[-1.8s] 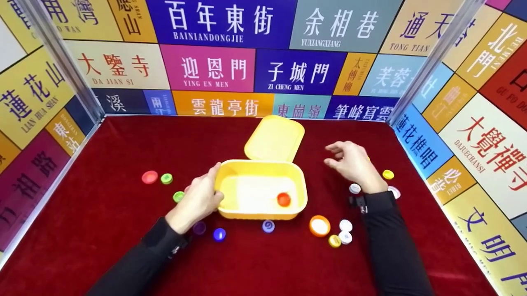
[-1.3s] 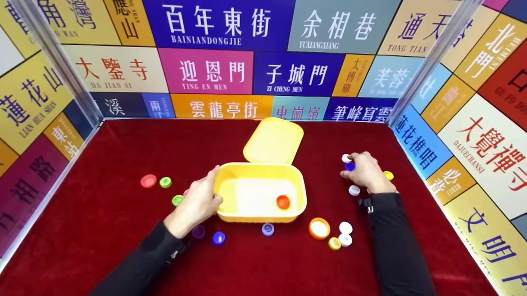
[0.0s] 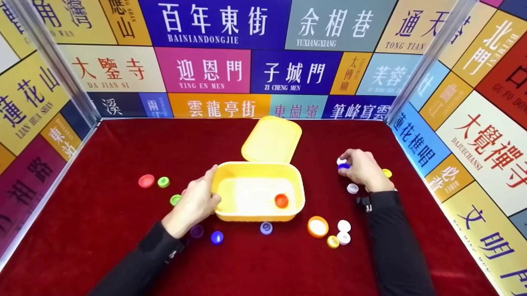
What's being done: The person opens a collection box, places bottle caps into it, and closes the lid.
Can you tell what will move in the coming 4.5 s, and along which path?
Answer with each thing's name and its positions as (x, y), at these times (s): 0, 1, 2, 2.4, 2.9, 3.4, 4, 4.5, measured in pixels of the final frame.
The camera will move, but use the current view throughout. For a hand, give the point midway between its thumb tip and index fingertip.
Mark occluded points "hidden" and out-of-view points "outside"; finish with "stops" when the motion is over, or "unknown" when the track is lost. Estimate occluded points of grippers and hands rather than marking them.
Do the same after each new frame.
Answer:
blue bottle cap: (343, 167) (321, 161) (286, 181) (289, 191) stops
right hand: (344, 162) (321, 157) (286, 179) (287, 184) (290, 174) (316, 152) (334, 156) (339, 162)

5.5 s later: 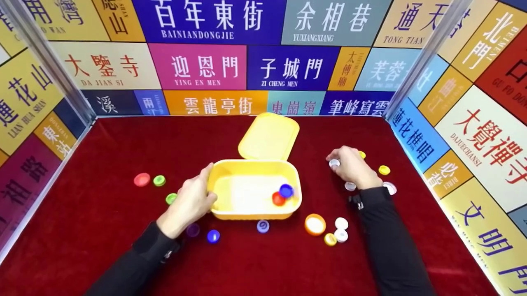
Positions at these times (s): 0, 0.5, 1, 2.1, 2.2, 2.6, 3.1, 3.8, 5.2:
small white bottle cap: (334, 164) (326, 157) (309, 159) (269, 202) stops
right hand: (334, 158) (326, 153) (308, 156) (272, 192) (273, 191) (275, 186) (286, 168) (320, 149) (355, 156)

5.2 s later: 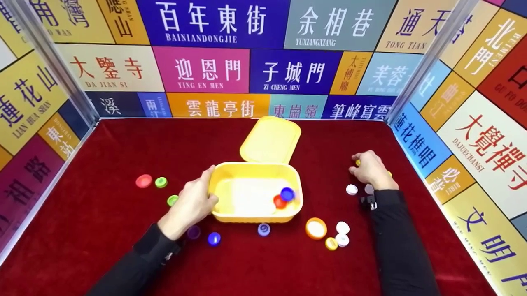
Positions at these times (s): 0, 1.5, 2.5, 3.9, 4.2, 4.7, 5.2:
yellow bottle cap: (358, 163) (317, 166) (281, 205) (280, 210) stops
right hand: (356, 160) (316, 163) (283, 195) (318, 159) (336, 152) (363, 149) (382, 161)

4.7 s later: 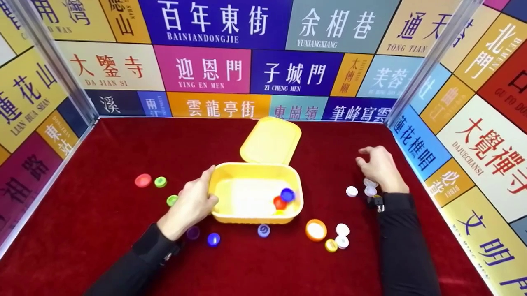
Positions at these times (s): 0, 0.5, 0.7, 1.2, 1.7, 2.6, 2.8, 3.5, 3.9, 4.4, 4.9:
yellow bottle cap: hidden hidden hidden hidden (354, 164) (299, 170) (288, 179) (278, 202) stops
right hand: (363, 151) (382, 164) (381, 168) (372, 168) (354, 158) (298, 168) (288, 176) (279, 193) (282, 188) (296, 175) (316, 190)

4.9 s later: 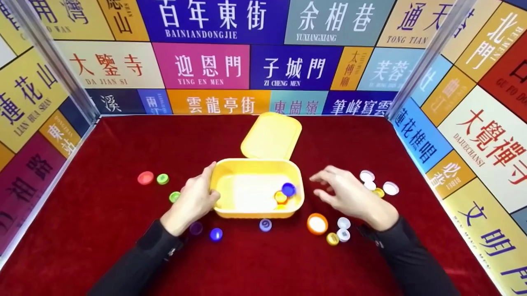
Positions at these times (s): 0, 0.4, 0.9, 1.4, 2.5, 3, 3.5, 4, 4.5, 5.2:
large orange cap with white inside: (317, 224) (317, 224) (317, 225) (317, 225) (324, 198) (303, 178) (277, 180) (270, 184) stops
right hand: (317, 184) (319, 209) (316, 216) (315, 225) (320, 194) (300, 176) (276, 179) (274, 178) (279, 177) (303, 165)

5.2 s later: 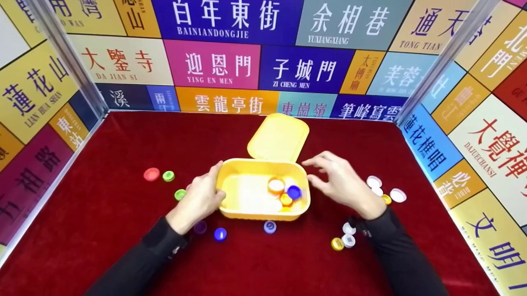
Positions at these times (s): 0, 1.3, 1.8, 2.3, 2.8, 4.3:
white bottle cap: (374, 182) hidden (372, 182) (370, 180) (356, 174) hidden
right hand: (310, 168) (375, 170) (373, 174) (372, 172) (356, 165) (287, 194)

